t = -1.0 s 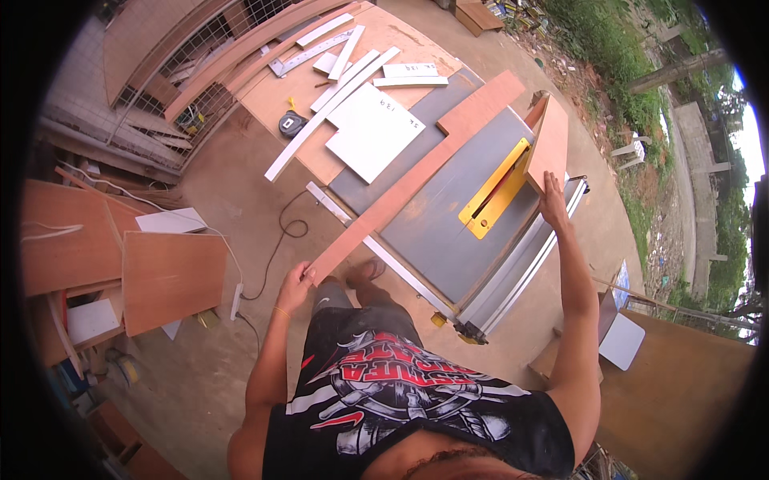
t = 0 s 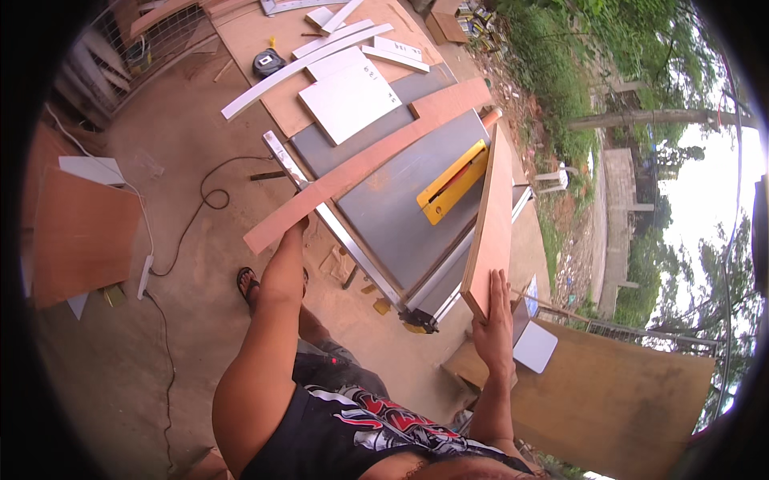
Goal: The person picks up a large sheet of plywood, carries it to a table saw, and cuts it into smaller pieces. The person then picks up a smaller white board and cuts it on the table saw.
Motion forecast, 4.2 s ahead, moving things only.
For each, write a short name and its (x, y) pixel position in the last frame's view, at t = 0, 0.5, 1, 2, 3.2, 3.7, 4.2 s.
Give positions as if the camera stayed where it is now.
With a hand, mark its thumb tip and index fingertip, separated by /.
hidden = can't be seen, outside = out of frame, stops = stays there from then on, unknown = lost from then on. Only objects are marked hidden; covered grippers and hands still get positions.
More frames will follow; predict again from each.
wide rectangular plywood panel: (493, 222) (498, 238) (475, 266) (106, 406) (56, 243) (51, 231) hidden
long narrow plywood strip with a wider end: (373, 160) (373, 160) (373, 160) (373, 160) (373, 160) (373, 160) (394, 135)
left hand: (312, 199)/(312, 197) (459, 272)/(458, 262) (444, 310)/(437, 290) (124, 456)/(111, 428) unknown
right hand: (486, 322)/(499, 276) (461, 311)/(483, 274) (499, 239)/(474, 236) (120, 291)/(122, 295) (202, 203)/(210, 201) (310, 201)/(350, 231) (295, 190)/(332, 200)

